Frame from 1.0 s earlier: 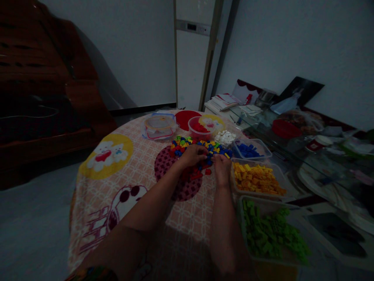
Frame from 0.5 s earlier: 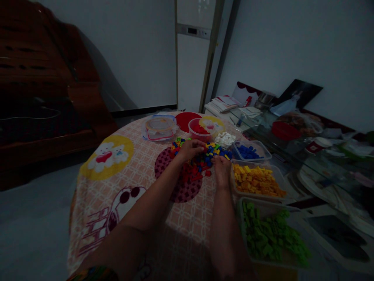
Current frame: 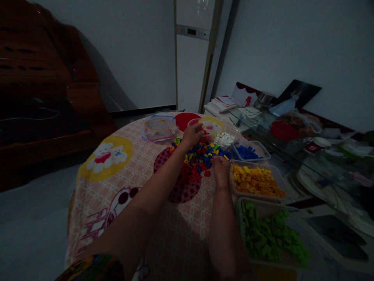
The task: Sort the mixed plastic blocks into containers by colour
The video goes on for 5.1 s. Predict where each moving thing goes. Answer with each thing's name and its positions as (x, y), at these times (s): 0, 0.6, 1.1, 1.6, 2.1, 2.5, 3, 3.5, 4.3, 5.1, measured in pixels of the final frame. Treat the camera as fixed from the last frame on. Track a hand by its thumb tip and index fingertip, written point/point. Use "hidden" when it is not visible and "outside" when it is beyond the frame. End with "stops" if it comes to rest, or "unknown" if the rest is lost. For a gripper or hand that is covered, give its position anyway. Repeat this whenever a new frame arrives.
red plastic block: hidden hidden hidden (205, 147) (202, 130) hidden hidden hidden hidden hidden
left hand: (202, 133)/(204, 126) (202, 166)/(203, 165) (203, 167)/(205, 166) (200, 149)/(203, 148) (201, 134)/(204, 128) (203, 163)/(204, 165) (204, 163)/(203, 163) (203, 158)/(205, 158) (204, 146)/(208, 144) (203, 166)/(204, 166)

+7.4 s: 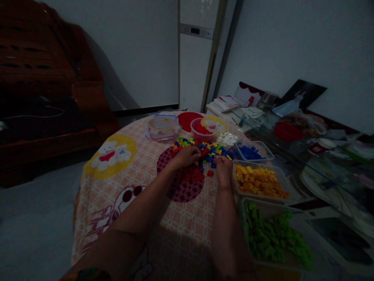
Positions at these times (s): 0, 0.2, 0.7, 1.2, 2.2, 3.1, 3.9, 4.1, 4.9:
red plastic block: (200, 154) (199, 152) (206, 127) hidden hidden hidden hidden hidden hidden
red plastic block: (210, 173) (210, 173) (210, 173) (210, 173) (208, 146) hidden hidden hidden hidden
left hand: (199, 156)/(199, 158) (198, 154)/(200, 157) (203, 131)/(204, 126) (205, 161)/(208, 162) (206, 149)/(208, 148) (196, 152)/(198, 151) (177, 156)/(180, 156) (181, 159)/(185, 160) (184, 158)/(187, 159)

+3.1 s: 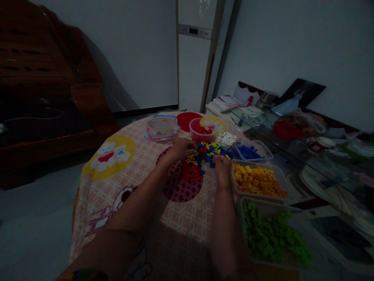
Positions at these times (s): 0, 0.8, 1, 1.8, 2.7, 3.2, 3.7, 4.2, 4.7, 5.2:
left hand: (195, 152)/(197, 151) (176, 156)/(179, 157) (180, 159)/(184, 160) (183, 158)/(186, 159) unknown

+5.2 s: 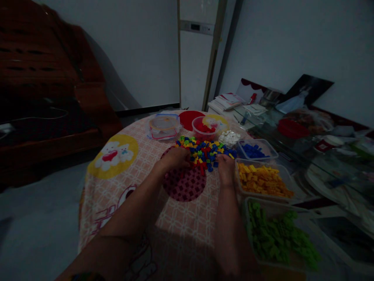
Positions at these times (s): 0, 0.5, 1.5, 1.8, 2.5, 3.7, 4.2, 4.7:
red plastic block: hidden hidden hidden (205, 160) (202, 147) hidden hidden hidden
red plastic block: hidden hidden hidden hidden hidden hidden (199, 143) (205, 124)
left hand: (187, 165)/(187, 162) (197, 144)/(198, 142) (205, 167)/(204, 163) (204, 164)/(206, 162) (201, 149)/(202, 147) (184, 177)/(185, 175) (198, 146)/(200, 144) (201, 126)/(202, 119)

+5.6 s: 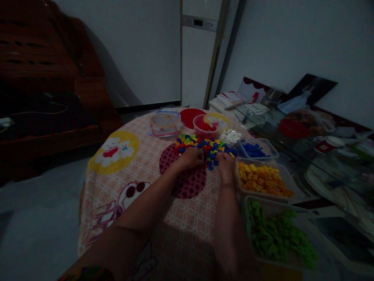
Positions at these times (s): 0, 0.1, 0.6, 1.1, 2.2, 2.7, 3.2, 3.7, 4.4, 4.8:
red plastic block: hidden (205, 160) (203, 153) (203, 152) hidden hidden hidden hidden hidden hidden
left hand: (202, 163)/(202, 163) (205, 161)/(205, 162) (206, 155)/(201, 154) (205, 156)/(202, 152) (198, 143)/(201, 141) (204, 161)/(208, 161) (205, 160)/(208, 161) (204, 146)/(203, 144) (198, 144)/(200, 144) (195, 159)/(199, 160)

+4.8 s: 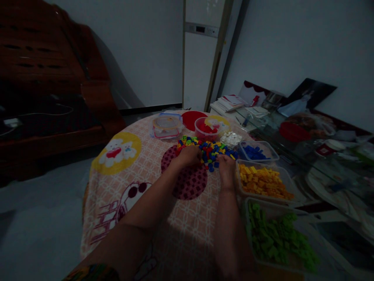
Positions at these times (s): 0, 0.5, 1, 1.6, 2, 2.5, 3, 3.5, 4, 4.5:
red plastic block: hidden (201, 155) (200, 144) hidden hidden hidden hidden hidden hidden hidden
red plastic block: hidden hidden hidden hidden hidden hidden hidden (204, 159) (205, 130) hidden
left hand: (196, 161)/(200, 161) (200, 159)/(201, 160) (201, 146)/(201, 145) (202, 130)/(203, 127) (201, 157)/(203, 158) (198, 164)/(201, 163) (198, 167)/(201, 166) (202, 161)/(204, 161) (204, 134)/(205, 129) (203, 158)/(205, 159)

